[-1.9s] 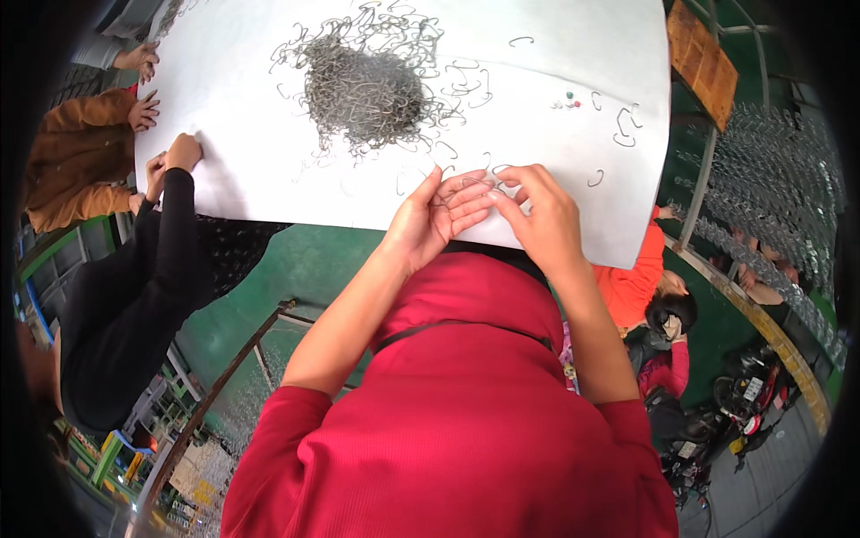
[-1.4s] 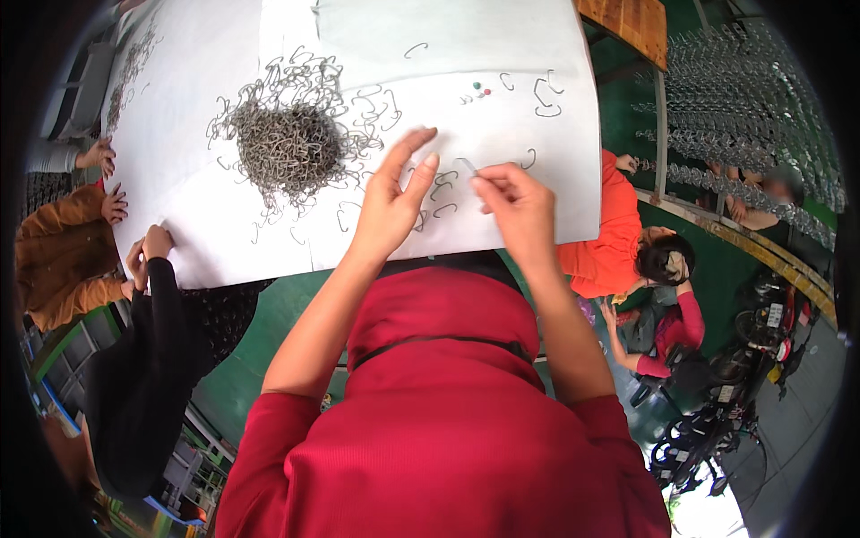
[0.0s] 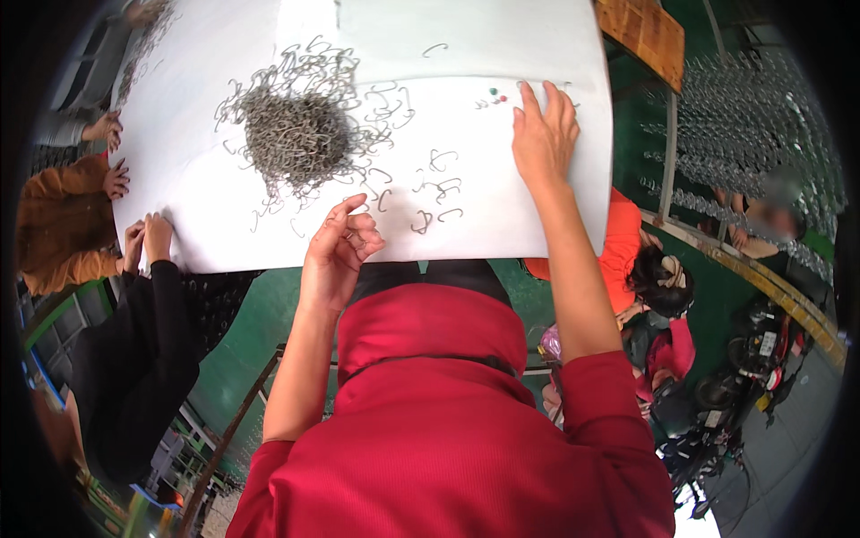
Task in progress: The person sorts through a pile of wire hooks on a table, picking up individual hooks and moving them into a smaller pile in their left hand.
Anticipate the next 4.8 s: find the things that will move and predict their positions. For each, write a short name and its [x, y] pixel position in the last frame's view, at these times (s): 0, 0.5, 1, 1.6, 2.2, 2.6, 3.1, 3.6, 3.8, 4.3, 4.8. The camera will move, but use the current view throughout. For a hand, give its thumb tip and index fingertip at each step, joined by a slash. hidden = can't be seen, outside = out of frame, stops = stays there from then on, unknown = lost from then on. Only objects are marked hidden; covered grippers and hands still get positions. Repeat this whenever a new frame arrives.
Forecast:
large tangled pile of wire hooks: [297, 136] [297, 136] [296, 139] [348, 75] [361, 57] [374, 47] stops
left hand: [338, 212]/[360, 197] [321, 230]/[341, 217] [334, 261]/[357, 252] [288, 280]/[306, 272] [276, 263]/[294, 244] [273, 270]/[292, 254] [267, 279]/[284, 263] [268, 272]/[285, 257] [296, 248]/[317, 238] [244, 191]/[266, 175] [299, 252]/[322, 242]
right hand: [520, 114]/[529, 85] [536, 140]/[540, 120] [311, 152]/[295, 105] [328, 66]/[319, 46] [338, 44]/[324, 15] [296, 128]/[290, 129] [302, 171]/[287, 172] [332, 210]/[327, 204] [337, 127]/[333, 116] [358, 120]/[358, 114] [417, 164]/[423, 130]

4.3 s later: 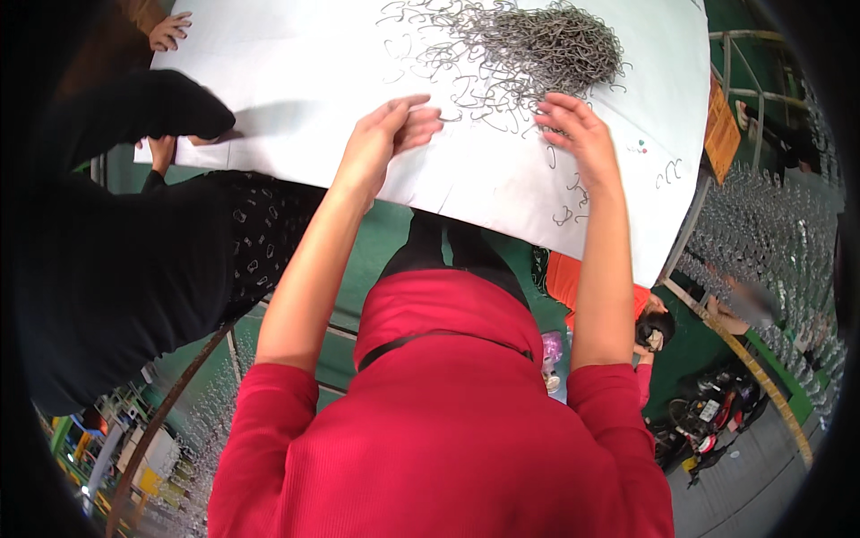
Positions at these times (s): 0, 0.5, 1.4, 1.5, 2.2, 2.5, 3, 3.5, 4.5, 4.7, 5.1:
large tangled pile of wire hooks: [567, 48] [567, 48] [567, 48] [567, 48] [535, 65] [512, 90] [501, 111] [503, 91] [579, 30] [569, 34] [574, 34]
left hand: [404, 102]/[425, 100] [432, 195]/[451, 195] [385, 174]/[406, 169] [389, 167]/[410, 162] [401, 153]/[417, 141] [404, 156]/[421, 142] [403, 161]/[418, 146] [404, 166]/[417, 154] [412, 159]/[429, 147] stops
right hand: [557, 107]/[547, 99] [564, 164]/[578, 140] [513, 134]/[550, 99] [538, 103]/[574, 66] [557, 88]/[562, 57] [519, 150]/[509, 110] [499, 44]/[499, 30] [472, 122]/[467, 72] [592, 17]/outside [598, 23]/outside [570, 72]/[554, 56]

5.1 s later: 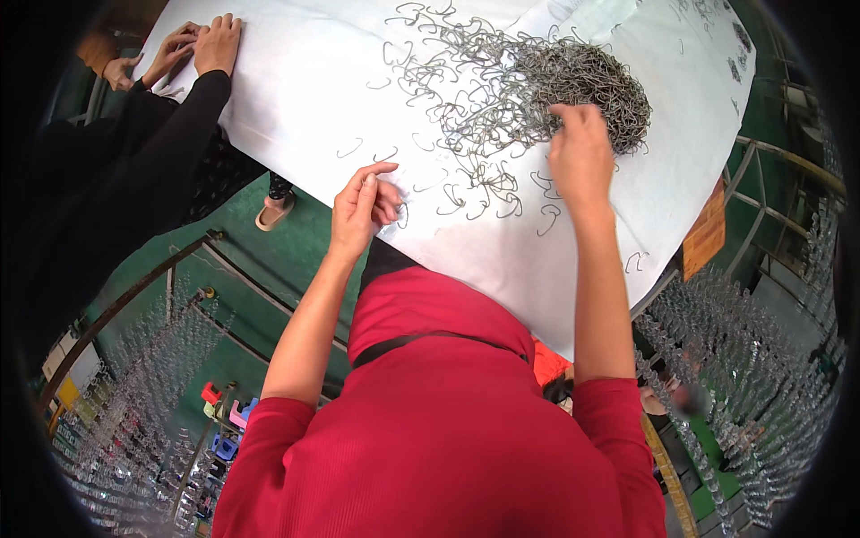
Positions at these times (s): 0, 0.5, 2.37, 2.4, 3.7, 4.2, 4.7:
right hand: [568, 135]/[557, 113] [552, 139]/[530, 104] [529, 197]/[528, 175] [520, 191]/[517, 167] [550, 208]/[544, 179] [538, 214]/[538, 180] [528, 207]/[533, 174]

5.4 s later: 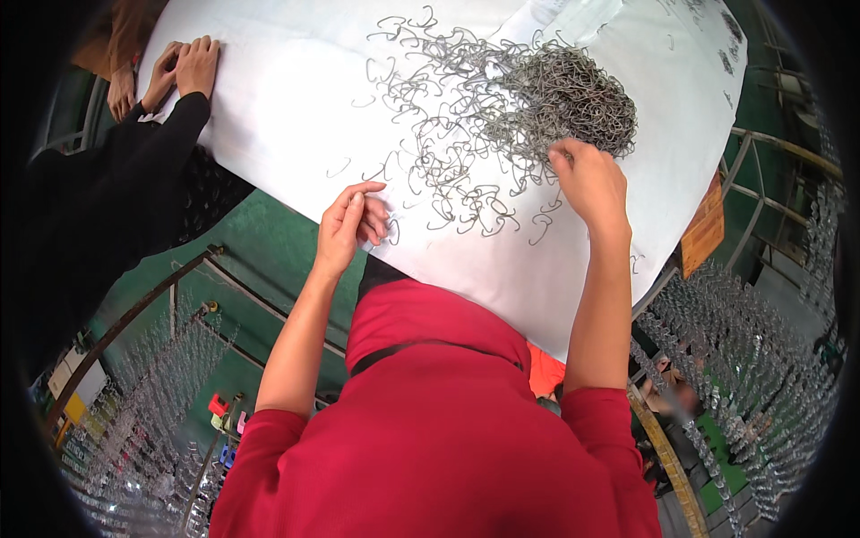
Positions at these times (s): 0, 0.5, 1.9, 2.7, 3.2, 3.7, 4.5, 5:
right hand: [554, 152]/[558, 133] [509, 123]/[518, 100] [529, 61]/[525, 47] [447, 92]/[452, 64] [492, 160]/[506, 125] [523, 150]/[534, 116] [471, 149]/[478, 113] [493, 153]/[500, 125]

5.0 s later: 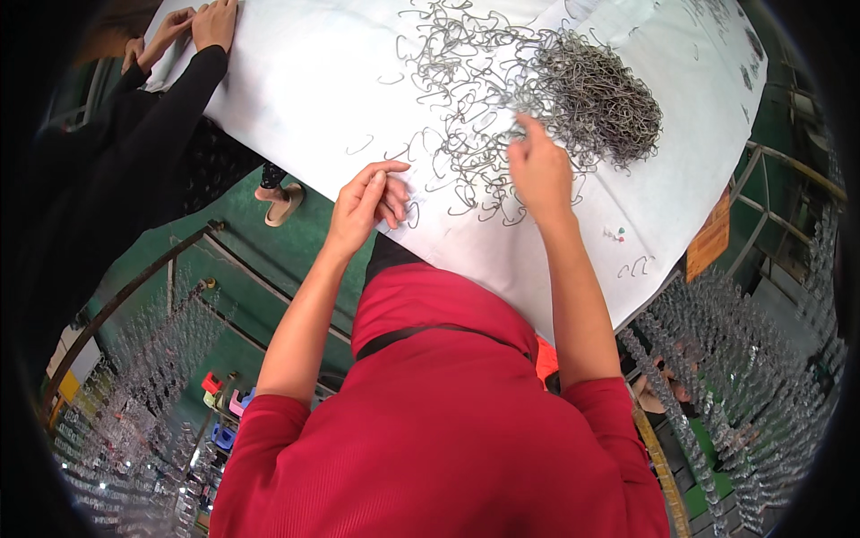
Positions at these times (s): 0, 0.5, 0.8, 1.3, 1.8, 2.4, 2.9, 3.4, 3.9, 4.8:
single curved wire hook: hidden hidden hidden [363, 209] [365, 168] [588, 255] stops
small bunch of wire hooks: hidden hidden hidden hidden hidden hidden [373, 128] [357, 143] [352, 172] [353, 149]
left hand: [380, 172]/[406, 169] [377, 170]/[405, 164] [370, 163]/[398, 156] [332, 186]/[355, 171] [304, 155]/[357, 154] [398, 156]/[396, 143] [374, 125]/[371, 124] [344, 140]/[365, 131] [340, 145]/[363, 159] [343, 122]/[371, 126]
right hand: [519, 143]/[526, 116] [500, 164]/[495, 145] [459, 207]/[449, 192] [432, 179]/[427, 152] [372, 175]/[373, 169] [583, 259]/[589, 259] [466, 166]/[465, 139] [456, 151]/[449, 135] [437, 144]/[442, 142] [422, 95]/[432, 93]

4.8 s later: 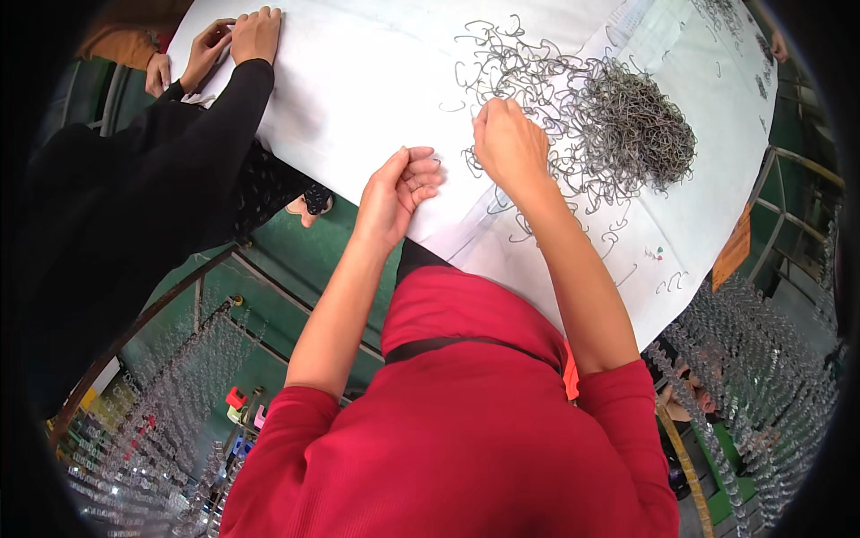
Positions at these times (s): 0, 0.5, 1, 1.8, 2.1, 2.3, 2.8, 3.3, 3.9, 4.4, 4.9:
small bunch of wire hooks: [410, 175] [401, 162] [398, 156] [394, 162] [402, 158] [411, 157] [410, 150] [397, 152] stops
left hand: [399, 148]/[426, 152] [382, 138]/[412, 136] [383, 134]/[404, 134] [377, 142]/[400, 138] [386, 135]/[410, 134] [397, 133]/[423, 132] [395, 124]/[423, 125] [385, 128]/[407, 126] [388, 130]/[409, 132] stops
right hand: [476, 121]/[485, 118] [447, 117]/[453, 111] [518, 118]/[527, 92] [523, 127]/[530, 126] [517, 109]/[524, 108] [520, 123]/[526, 126] [494, 111]/[493, 106] [492, 93]/[490, 80] [519, 82]/[507, 67] [499, 111]/[489, 96] [498, 38]/[505, 39]

